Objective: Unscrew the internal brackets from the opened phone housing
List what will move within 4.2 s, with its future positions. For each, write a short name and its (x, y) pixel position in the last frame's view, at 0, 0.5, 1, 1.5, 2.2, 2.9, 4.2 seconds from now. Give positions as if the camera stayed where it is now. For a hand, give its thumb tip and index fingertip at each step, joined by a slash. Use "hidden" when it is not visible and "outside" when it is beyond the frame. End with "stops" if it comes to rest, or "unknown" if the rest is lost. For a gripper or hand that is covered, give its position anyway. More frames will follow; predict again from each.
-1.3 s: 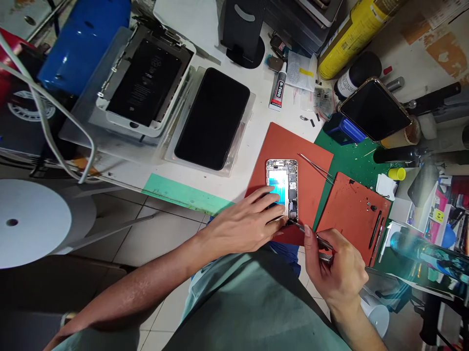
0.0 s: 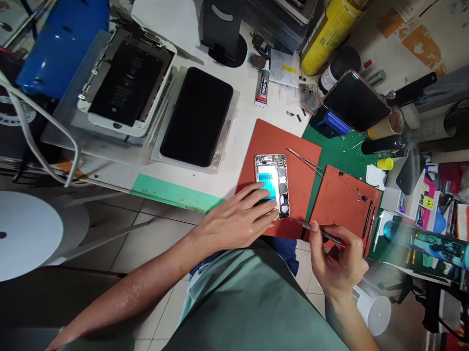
silver precision screwdriver with red cap: (321, 233) (317, 232) (316, 230) (316, 231) (316, 232) (340, 252) (368, 238)
left hand: (270, 222)/(277, 213) (269, 222)/(277, 212) (270, 221)/(276, 213) (269, 221)/(278, 213) (272, 223)/(280, 204) (270, 221)/(281, 201) (255, 219)/(266, 213)
right hand: (312, 225)/(324, 230) (307, 229)/(315, 229) (307, 223)/(312, 229) (306, 223)/(313, 231) (307, 222)/(314, 230) (334, 245)/(347, 256) (369, 239)/(364, 235)

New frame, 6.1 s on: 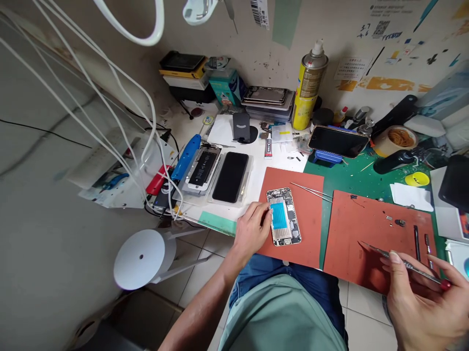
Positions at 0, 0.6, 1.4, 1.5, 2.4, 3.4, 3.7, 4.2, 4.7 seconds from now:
silver precision screwdriver with red cap: (407, 265) (412, 241) (392, 228) (391, 230) (308, 199) (307, 204) (309, 205) stops
left hand: (270, 211)/(273, 206) (273, 213)/(265, 223) (270, 211)/(268, 209) (271, 212)/(270, 210) (277, 209)/(278, 203) (279, 211)/(280, 211) stops
right hand: (390, 258)/(439, 255) (404, 238)/(429, 243) (384, 228)/(403, 230) (386, 230)/(406, 233) (307, 193)/(319, 193) (302, 200)/(314, 197) (303, 201)/(315, 198) (302, 204)/(315, 201) (302, 206)/(315, 202)

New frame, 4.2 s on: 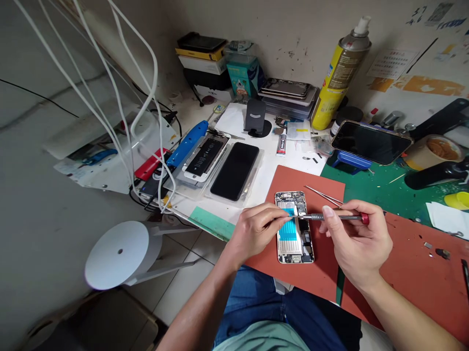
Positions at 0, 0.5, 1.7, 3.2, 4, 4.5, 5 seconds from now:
opened phone housing with blue adhesive strips: (294, 227) (294, 227) (293, 226) (303, 250) (301, 254) stops
silver precision screwdriver with red cap: (332, 217) (332, 219) (349, 216) (381, 329) (351, 279) (350, 266) (309, 247)
left hand: (288, 218)/(290, 219) (287, 219)/(290, 219) (271, 207)/(283, 198) (281, 238)/(289, 219) (280, 239)/(287, 214) (279, 238)/(285, 214) (280, 239)/(283, 226)
right hand: (323, 212)/(341, 209) (323, 214)/(340, 211) (356, 213)/(366, 210) (391, 335)/(400, 318) (338, 282)/(362, 276) (335, 269)/(348, 263) (308, 269)/(299, 260)

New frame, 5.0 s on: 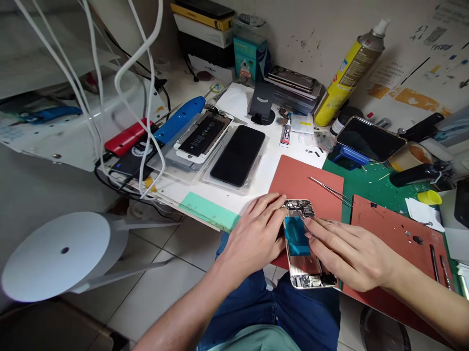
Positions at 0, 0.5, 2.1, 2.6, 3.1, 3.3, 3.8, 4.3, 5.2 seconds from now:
silver precision screwdriver with red cap: (322, 232) (329, 234) (437, 305) (368, 253) (334, 247) (318, 246) (308, 233) (303, 226) (302, 225)
left hand: (285, 227)/(289, 215) (288, 234)/(290, 215) outside (288, 264)/(315, 250) (296, 273)/(303, 249) stops
right hand: (323, 254)/(311, 246) (337, 258)/(321, 249) (422, 298)/(453, 301) (362, 262)/(370, 260) (339, 263)/(334, 264) (328, 262)/(315, 258) (318, 255)/(305, 244) (312, 256)/(304, 243) (310, 255)/(302, 243)

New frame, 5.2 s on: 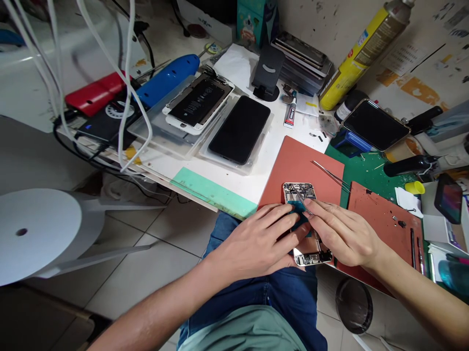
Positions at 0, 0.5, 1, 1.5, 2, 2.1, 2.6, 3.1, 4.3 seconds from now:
left hand: (296, 254)/(305, 229) (297, 256)/(299, 231) (302, 262)/(293, 233) (302, 258)/(291, 237) (303, 264)/(288, 240) (303, 264)/(288, 240) (303, 264)/(287, 241) (300, 256)/(287, 241) (297, 251)/(288, 242)
right hand: (313, 235)/(306, 224) (308, 237)/(301, 224) (304, 227)/(297, 218) (304, 224)/(297, 214) (304, 222)/(296, 213) (304, 222)/(296, 212) (304, 221)/(297, 210) (304, 220)/(296, 208) (302, 218)/(295, 206)

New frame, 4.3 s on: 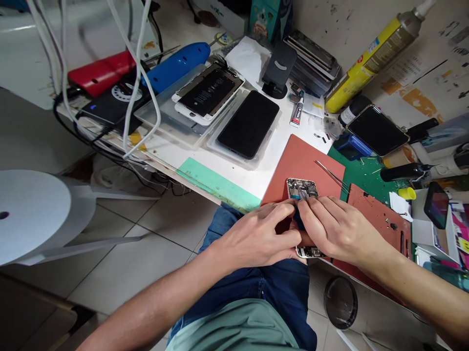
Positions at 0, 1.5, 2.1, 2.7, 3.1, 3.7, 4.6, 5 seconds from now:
opened phone housing with blue adhesive strips: (306, 217) (316, 220) (311, 221) (307, 246) (313, 253) (315, 244) (323, 245) (321, 244)
silver precision screwdriver with red cap: (305, 197) (339, 207) stops
left hand: (299, 246)/(290, 237) (310, 258)/(320, 236) (293, 244)/(283, 220) (324, 268)/(320, 255) (325, 271)/(324, 266) (325, 260)/(322, 251) (330, 264)/(324, 254) (329, 262)/(322, 254)
right hand: (306, 214)/(300, 203) (351, 244)/(334, 235) (333, 252)/(308, 240) (336, 273)/(324, 267) (338, 271)/(326, 269) (335, 270)/(335, 267) (337, 276)/(348, 272) (332, 275)/(359, 279)

